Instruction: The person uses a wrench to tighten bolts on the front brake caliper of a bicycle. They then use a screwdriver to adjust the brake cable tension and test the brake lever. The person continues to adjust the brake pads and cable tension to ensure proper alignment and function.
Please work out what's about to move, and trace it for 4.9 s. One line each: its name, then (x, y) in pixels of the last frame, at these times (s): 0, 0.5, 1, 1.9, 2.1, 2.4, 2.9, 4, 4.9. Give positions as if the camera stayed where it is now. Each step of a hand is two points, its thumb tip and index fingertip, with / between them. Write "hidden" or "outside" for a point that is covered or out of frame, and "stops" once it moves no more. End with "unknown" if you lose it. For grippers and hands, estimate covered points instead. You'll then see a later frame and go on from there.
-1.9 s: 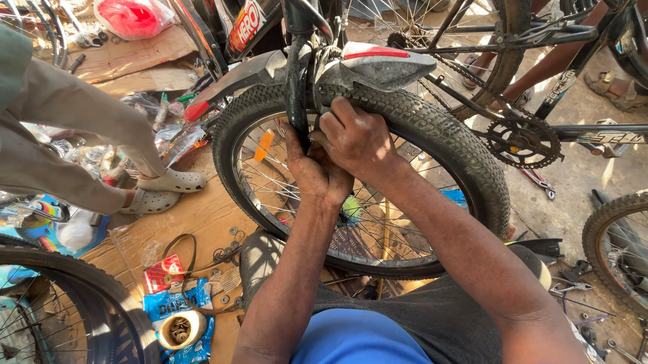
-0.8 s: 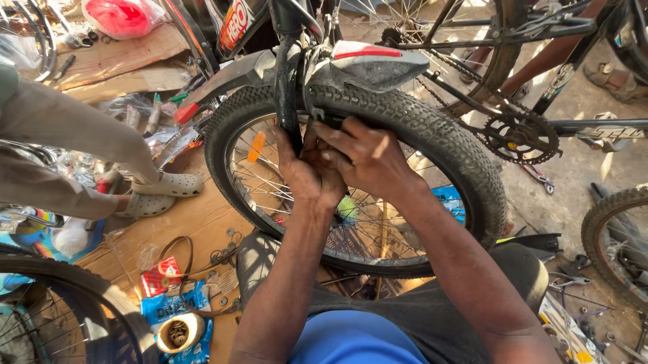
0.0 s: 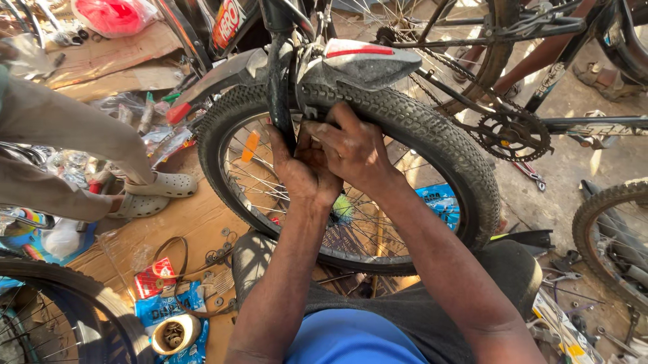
small silver wrench: hidden hidden (362, 295) (349, 285) (361, 263) (402, 202) (340, 162) (339, 130) (391, 167)
left hand: (268, 130)/(299, 116) (272, 132)/(302, 120) (297, 143)/(264, 130) (313, 158)/(272, 145) (338, 167)/(292, 146) (352, 142)/(301, 127) (344, 145)/(307, 125) (347, 141)/(313, 123) (344, 132)/(311, 122)
right hand: (319, 135)/(308, 123) (309, 135)/(319, 131) (337, 274)/(335, 270) (343, 266)/(337, 259) (361, 253)/(352, 249) (401, 208)/(396, 196) (351, 168)/(347, 149) (359, 133)/(344, 122) (412, 176)/(404, 163)

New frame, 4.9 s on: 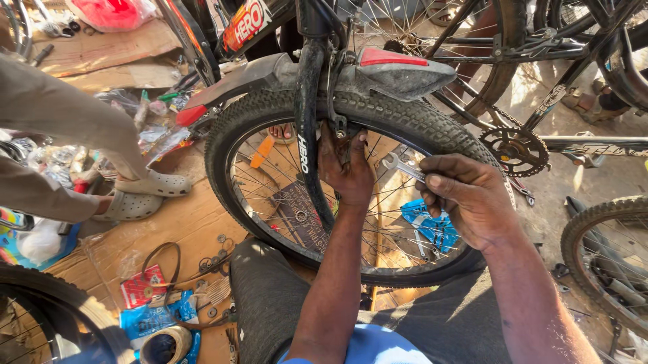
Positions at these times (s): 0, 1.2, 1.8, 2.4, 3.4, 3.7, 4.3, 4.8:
small silver wrench: (411, 171) (391, 120) (360, 125) (350, 142) (365, 127) (357, 119) (350, 117) (348, 128)
right hand: (433, 180)/(424, 167) (411, 121)/(409, 108) (374, 117)/(367, 103) (366, 168)/(362, 157) (381, 125)/(378, 115) (365, 107)/(361, 86) (369, 106)/(356, 90) (368, 117)/(367, 100)

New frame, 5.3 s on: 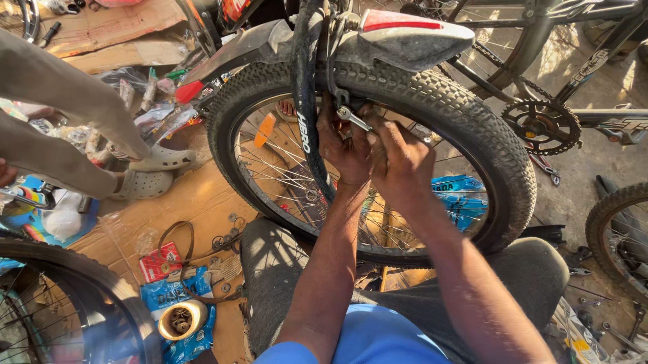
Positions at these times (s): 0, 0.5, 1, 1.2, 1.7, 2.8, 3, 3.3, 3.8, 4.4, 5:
small silver wrench: (359, 123) (362, 108) (345, 105) (347, 112) (354, 109) (347, 107) (348, 108) (355, 115) (372, 111) (361, 111) (346, 107)
right hand: (372, 136)/(372, 123) (384, 117)/(385, 111) (372, 113)/(367, 94) (367, 122)/(362, 113) (373, 106)/(372, 104) (367, 114)/(370, 90) (367, 105)/(368, 94) (375, 118)/(372, 112) (391, 118)/(390, 111) (386, 118)/(379, 106) (361, 101)/(363, 96)

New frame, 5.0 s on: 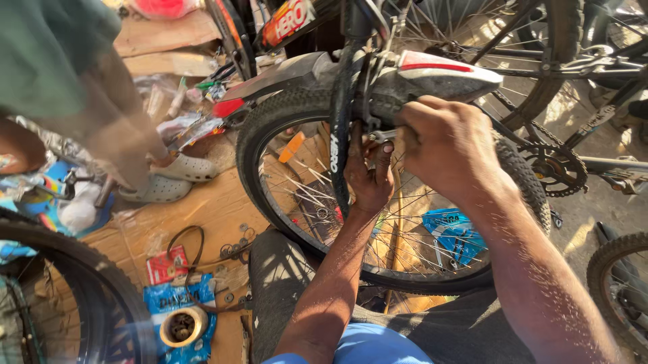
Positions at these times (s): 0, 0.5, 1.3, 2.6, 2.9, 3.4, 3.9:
black Hero bicycle with knobby front tire: (342, 103) (337, 105) (336, 107) (317, 144) (311, 149) (306, 145) (308, 128)
blue plastic spool: hidden hidden hidden outside outside (394, 354) (394, 354)
left hand: (386, 147)/(357, 124) (387, 146)/(355, 124) (381, 145)/(355, 125) (310, 134)/(298, 131) (319, 132)/(313, 135) (317, 139)/(299, 132) (335, 146)/(315, 135)
right hand: (400, 130)/(403, 126) (389, 145)/(391, 128) (404, 147)/(402, 139) outside outside outside outside

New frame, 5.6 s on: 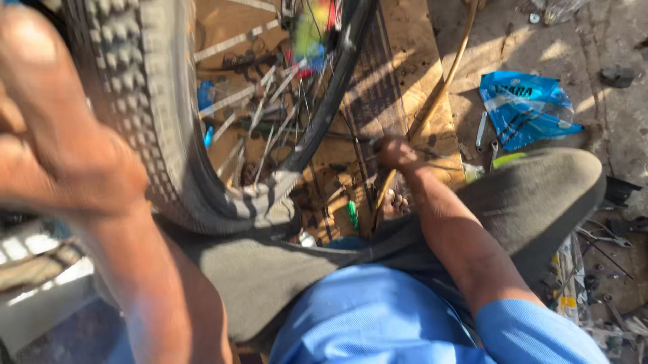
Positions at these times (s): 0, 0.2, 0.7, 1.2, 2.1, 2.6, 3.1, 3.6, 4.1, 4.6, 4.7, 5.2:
black Hero bicycle with knobby front tire: hidden (181, 61) outside outside outside outside outside outside outside outside outside outside
small silver wrench: hidden hidden hidden (352, 111) outside outside outside outside outside outside outside outside
right hand: (374, 152)/(373, 147) (349, 164)/(344, 156) (367, 167)/(370, 169) (347, 119)/(354, 108) outside outside outside outside outside outside outside outside

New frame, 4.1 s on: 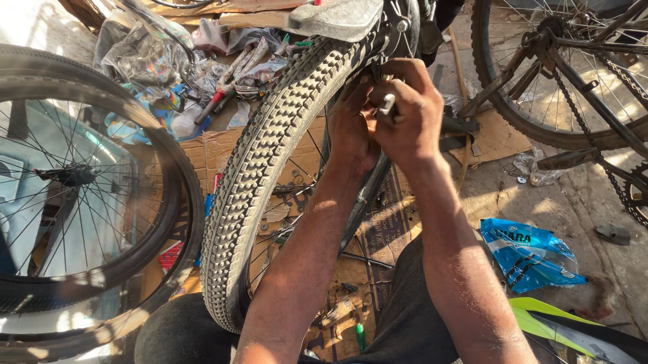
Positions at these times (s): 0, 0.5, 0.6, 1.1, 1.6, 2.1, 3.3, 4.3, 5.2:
black Hero bicycle with knobby front tire: (329, 81) (323, 86) (321, 87) (315, 90) (314, 92) (313, 119) stops
small silver wrench: (387, 103) (385, 123) (404, 127) (398, 127) (473, 107) (530, 110) (464, 151) (387, 219) hidden
small black brake pad: hidden hidden hidden hidden (361, 67) (391, 219) (398, 193) (347, 212) (359, 205)
left hand: (365, 84)/(372, 74) (357, 81)/(377, 75) (357, 80)/(379, 75) (346, 79)/(375, 75) (349, 79)/(358, 74) (384, 200)/(390, 205) (395, 191)/(395, 182) (354, 228)/(345, 211) (366, 214)/(359, 201)
right hand: (385, 96)/(384, 85) (390, 114)/(373, 110) (385, 116)/(371, 114) (383, 119)/(369, 117) (440, 102)/(431, 102) (494, 111)/(490, 105) (449, 149)/(453, 151) (364, 210)/(361, 222) (375, 204)/(366, 194)

